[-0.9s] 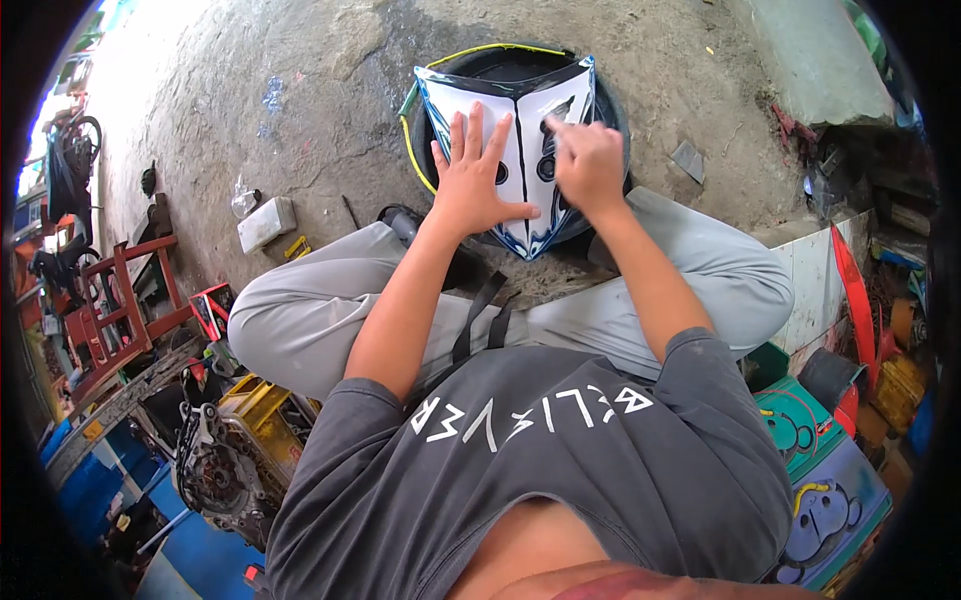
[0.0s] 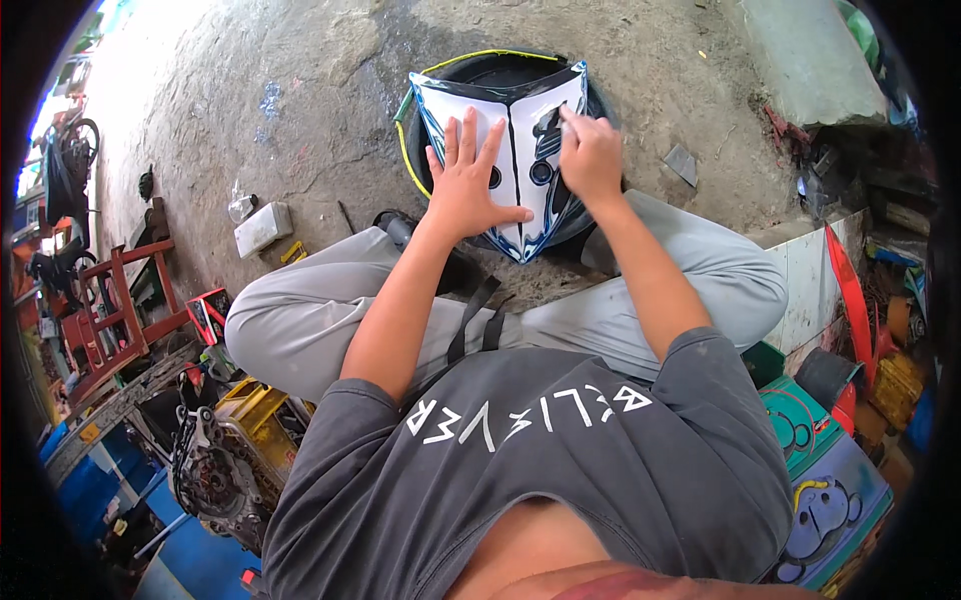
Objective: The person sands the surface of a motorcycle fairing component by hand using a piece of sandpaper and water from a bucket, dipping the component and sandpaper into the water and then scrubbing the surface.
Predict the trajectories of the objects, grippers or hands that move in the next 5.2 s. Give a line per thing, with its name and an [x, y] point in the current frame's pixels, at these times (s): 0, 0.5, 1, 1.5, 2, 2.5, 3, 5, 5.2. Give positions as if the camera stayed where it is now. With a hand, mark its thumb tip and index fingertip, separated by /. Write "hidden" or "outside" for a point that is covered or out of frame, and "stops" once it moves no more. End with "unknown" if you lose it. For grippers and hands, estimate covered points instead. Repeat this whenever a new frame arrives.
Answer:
small piece of sandpaper: [566, 112] [545, 128] [570, 111] [547, 125] [554, 116] [551, 121] [539, 127] [541, 128] [554, 116]
right hand: [567, 130]/[561, 110] [548, 147]/[540, 125] [569, 131]/[562, 112] [551, 141]/[543, 124] [561, 130]/[551, 115] [557, 136]/[545, 120] [550, 145]/[536, 126] [552, 141]/[539, 126] [558, 135]/[546, 117]

